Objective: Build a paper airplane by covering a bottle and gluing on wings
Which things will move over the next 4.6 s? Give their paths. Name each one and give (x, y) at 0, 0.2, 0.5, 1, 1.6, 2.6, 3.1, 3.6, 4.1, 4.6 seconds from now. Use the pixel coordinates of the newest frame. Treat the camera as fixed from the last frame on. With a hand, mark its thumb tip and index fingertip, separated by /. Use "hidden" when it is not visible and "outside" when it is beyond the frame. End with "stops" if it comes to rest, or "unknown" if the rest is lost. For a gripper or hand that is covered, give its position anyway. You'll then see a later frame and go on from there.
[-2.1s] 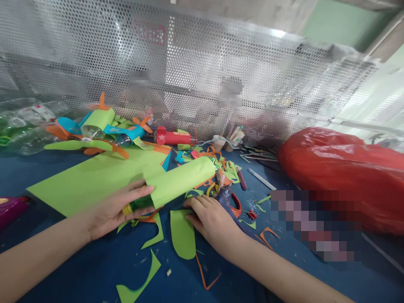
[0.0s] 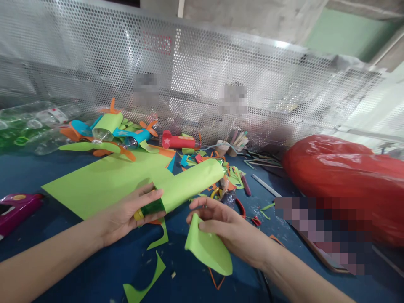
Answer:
bottle wrapped in green paper: (184, 187) (185, 187) (184, 187) (183, 187) (188, 191) (191, 190) (192, 190) (192, 190) (193, 197) (195, 197)
rounded green paper wing: (207, 247) (201, 261) (199, 263) (191, 262) (199, 240) (200, 240) (196, 239) (191, 237) (189, 248) (190, 250)
left hand: (166, 191)/(165, 187) (166, 193)/(165, 187) (165, 192)/(166, 187) (167, 193)/(168, 188) (171, 198)/(171, 189) (178, 205)/(175, 186) (179, 205)/(177, 186) (175, 207)/(174, 185) (170, 191)/(175, 184) (173, 192)/(177, 186)
right hand: (197, 228)/(190, 209) (191, 246)/(183, 231) (186, 241)/(181, 235) (179, 258)/(180, 236) (192, 215)/(192, 218) (191, 213)/(191, 219) (192, 212)/(190, 219) (191, 209)/(190, 219) (185, 219)/(185, 226) (186, 220)/(188, 228)

